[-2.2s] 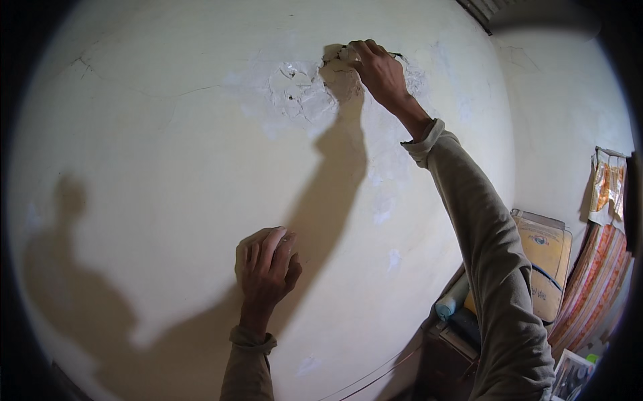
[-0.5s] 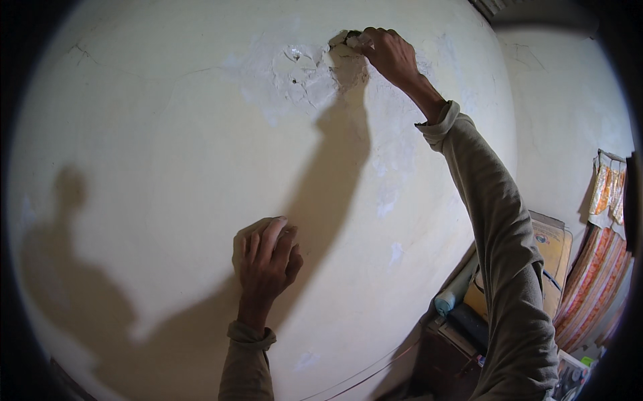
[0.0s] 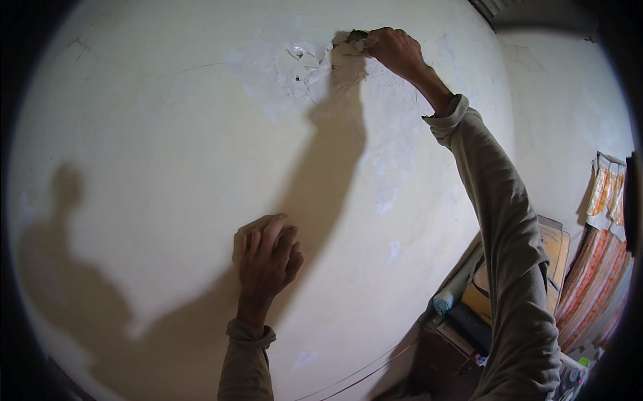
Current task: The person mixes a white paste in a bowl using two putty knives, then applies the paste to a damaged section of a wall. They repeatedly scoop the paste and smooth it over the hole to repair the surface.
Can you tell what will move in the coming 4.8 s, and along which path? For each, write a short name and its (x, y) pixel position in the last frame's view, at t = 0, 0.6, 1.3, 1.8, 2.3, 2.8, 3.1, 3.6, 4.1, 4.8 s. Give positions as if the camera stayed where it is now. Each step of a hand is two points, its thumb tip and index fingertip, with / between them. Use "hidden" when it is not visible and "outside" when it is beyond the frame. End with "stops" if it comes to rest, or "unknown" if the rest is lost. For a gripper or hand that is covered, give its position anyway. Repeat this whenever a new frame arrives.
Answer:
cream plaster fragment: (360, 44) (375, 111) (385, 156) (394, 165) (394, 57) (356, 35) (351, 36) (351, 38) (354, 40) (359, 41)
left hand: (292, 245)/(292, 233) (347, 184)/(342, 152) (373, 174)/(376, 146) (391, 200)/(394, 165) (286, 200)/(283, 168) (289, 207)/(280, 181) (287, 209)/(279, 185) (284, 211)/(283, 185) stops
right hand: (365, 50)/(371, 47) (384, 98)/(378, 108) (399, 150)/(384, 155) (407, 156)/(388, 164) (392, 54)/(397, 57) (357, 41)/(364, 29) (356, 45)/(356, 35) (368, 50)/(355, 39) (384, 50)/(367, 27) (378, 52)/(365, 24)

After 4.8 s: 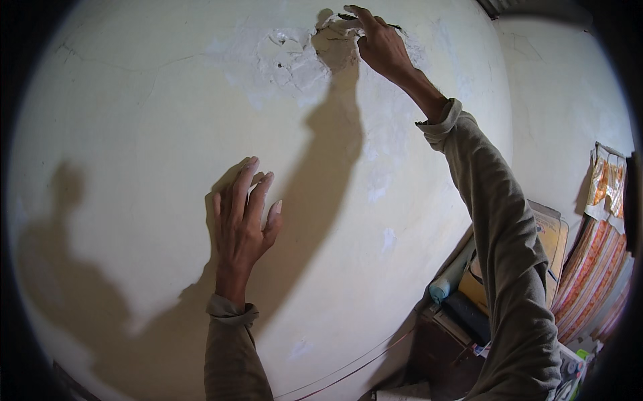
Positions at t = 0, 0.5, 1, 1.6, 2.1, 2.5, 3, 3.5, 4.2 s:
left hand: (270, 204)/(268, 177) (268, 204)/(265, 177) (268, 203)/(265, 176) (269, 202)/(267, 176) (264, 209)/(264, 181) (267, 209)/(261, 177) (357, 364)/(354, 353) outside outside
right hand: (366, 36)/(351, 8) (364, 38)/(345, 7) (362, 39)/(345, 9) (391, 44)/(382, 9) (410, 375)/(406, 374) (450, 395)/(445, 395) (458, 392)/(449, 399) (460, 392)/outside (450, 396)/outside

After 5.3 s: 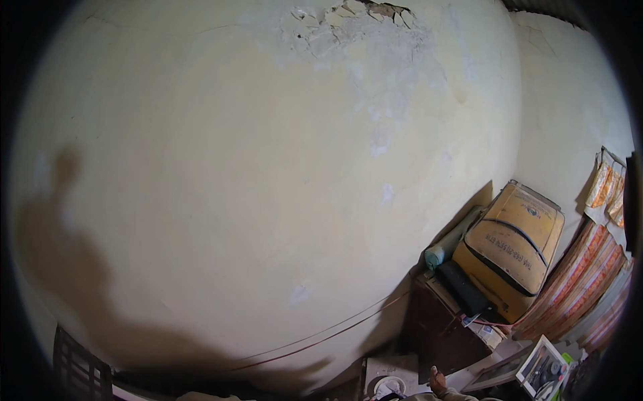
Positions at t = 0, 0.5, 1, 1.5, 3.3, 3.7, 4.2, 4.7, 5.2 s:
left hand: (334, 390)/(324, 386) (333, 390)/(324, 386) (334, 389)/(326, 385) (333, 391)/(326, 387) (331, 395)/(332, 390) (332, 395)/(330, 391) (337, 394)/(336, 390) (336, 399)/(338, 394) outside/(346, 400)
right hand: (432, 368)/(429, 379) (430, 371)/(426, 381) (432, 370)/(427, 383) (430, 370)/(426, 384) (430, 373)/(428, 379) (429, 373)/(424, 384) (432, 372)/(427, 386) (431, 376)/(429, 385) (426, 383)/(426, 387)

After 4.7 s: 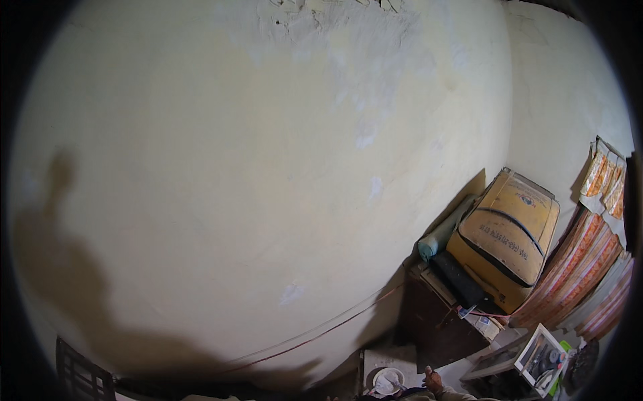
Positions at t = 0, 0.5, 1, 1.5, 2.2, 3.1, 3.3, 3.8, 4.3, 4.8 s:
small plaster fragment: hidden hidden hidden hidden (385, 355) (371, 361) stops
left hand: (332, 394)/(334, 389) (347, 400)/(343, 395) (363, 376)/(364, 370) (373, 365)/(376, 360) (382, 354)/(384, 354) (373, 361)/(372, 360) (375, 363)/(376, 362) stops
right hand: (426, 368)/(424, 377) (422, 375)/(422, 379) (411, 371)/(412, 370) (401, 363)/(399, 359) (387, 356)/(388, 353) (396, 383)/(394, 377) (407, 379)/(403, 375) (406, 381)/(406, 379) (409, 382)/(408, 379) (411, 379)/(409, 375)

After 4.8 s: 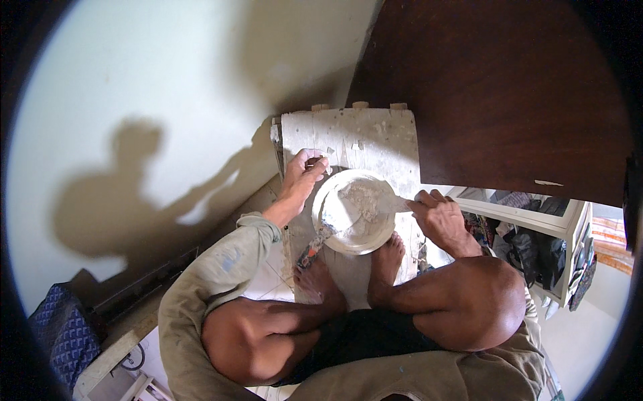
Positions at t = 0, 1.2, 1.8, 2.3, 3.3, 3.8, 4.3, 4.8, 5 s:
small plaster fragment: (323, 161) (345, 179) (350, 181) (348, 191) (353, 200) (352, 197) (342, 195) stops
putty knife with dark handle: (403, 205) (398, 188) (386, 197) (381, 209) (393, 212) (398, 194) (402, 210) (391, 213) (401, 221)
left hand: (327, 161)/(323, 156) (335, 168)/(340, 167) (340, 176)/(341, 170) (340, 187)/(343, 186) (349, 197)/(353, 192) (345, 202)/(348, 200) (333, 190)/(335, 188) (335, 185)/(337, 184) (333, 184)/(335, 183)
right hand: (424, 217)/(420, 202) (408, 205)/(407, 189) (404, 207)/(398, 197) (392, 224)/(387, 211) (407, 216)/(398, 207) (410, 204)/(404, 193) (423, 213)/(415, 202) (406, 223)/(401, 219) (416, 225)/(410, 214)

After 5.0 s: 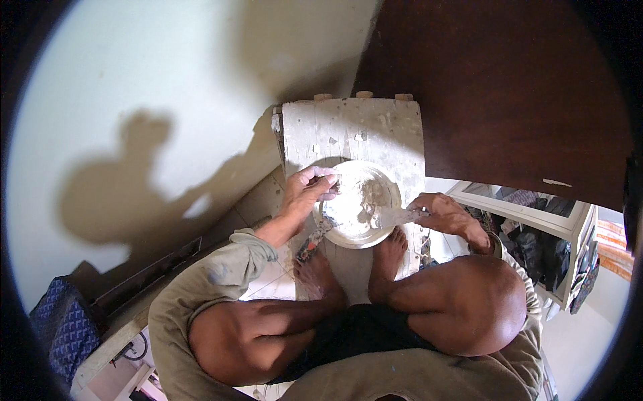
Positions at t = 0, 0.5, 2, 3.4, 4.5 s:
small plaster fragment: (341, 184) (351, 198) (356, 146) hidden hidden
putty knife with dark handle: (403, 216) (406, 191) (393, 206) hidden hidden
left hand: (333, 177)/(335, 176) (343, 193)/(347, 191) (340, 152)/(340, 147) unknown
right hand: (418, 220)/(413, 209) (422, 202)/(421, 188) (401, 197)/(401, 180) unknown

